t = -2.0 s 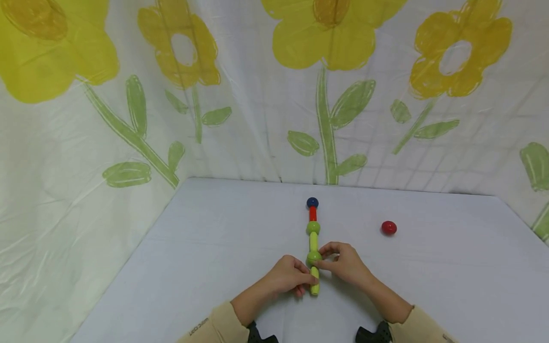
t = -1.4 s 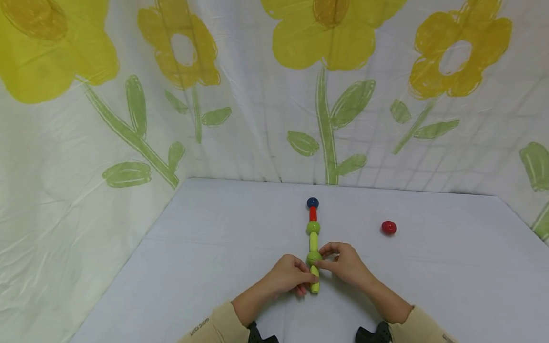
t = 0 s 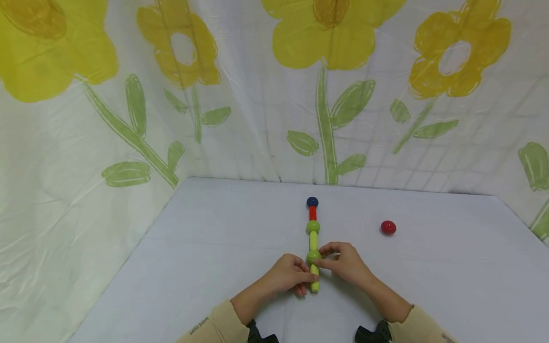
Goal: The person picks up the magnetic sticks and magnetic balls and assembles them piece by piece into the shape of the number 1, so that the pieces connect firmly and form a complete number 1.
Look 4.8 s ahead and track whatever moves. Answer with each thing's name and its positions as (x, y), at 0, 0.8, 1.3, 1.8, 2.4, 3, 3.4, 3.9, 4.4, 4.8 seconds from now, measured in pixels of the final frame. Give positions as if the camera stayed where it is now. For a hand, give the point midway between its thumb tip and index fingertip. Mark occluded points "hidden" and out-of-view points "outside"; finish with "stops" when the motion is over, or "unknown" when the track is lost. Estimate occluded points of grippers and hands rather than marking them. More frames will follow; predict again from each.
right hand: (312, 258) (319, 251) (331, 242) (344, 235) (373, 224) (384, 225) (385, 226) (387, 229) (387, 229) (381, 233)

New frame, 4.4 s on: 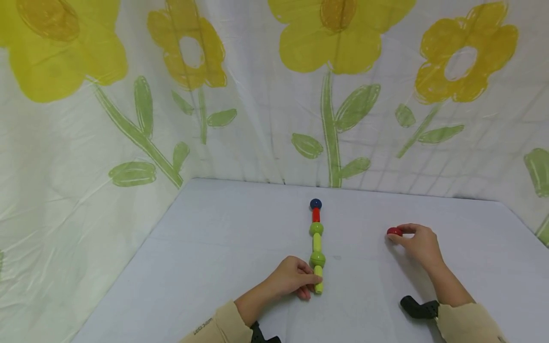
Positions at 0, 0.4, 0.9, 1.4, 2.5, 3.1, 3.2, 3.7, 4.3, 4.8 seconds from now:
red magnetic ball: (395, 232) (390, 236) (381, 245) (371, 257) (343, 285) (329, 298) (327, 300) (320, 304) stops
right hand: (391, 233) (385, 237) (376, 244) (365, 256) (337, 286) (322, 298) (319, 300) (313, 305) stops

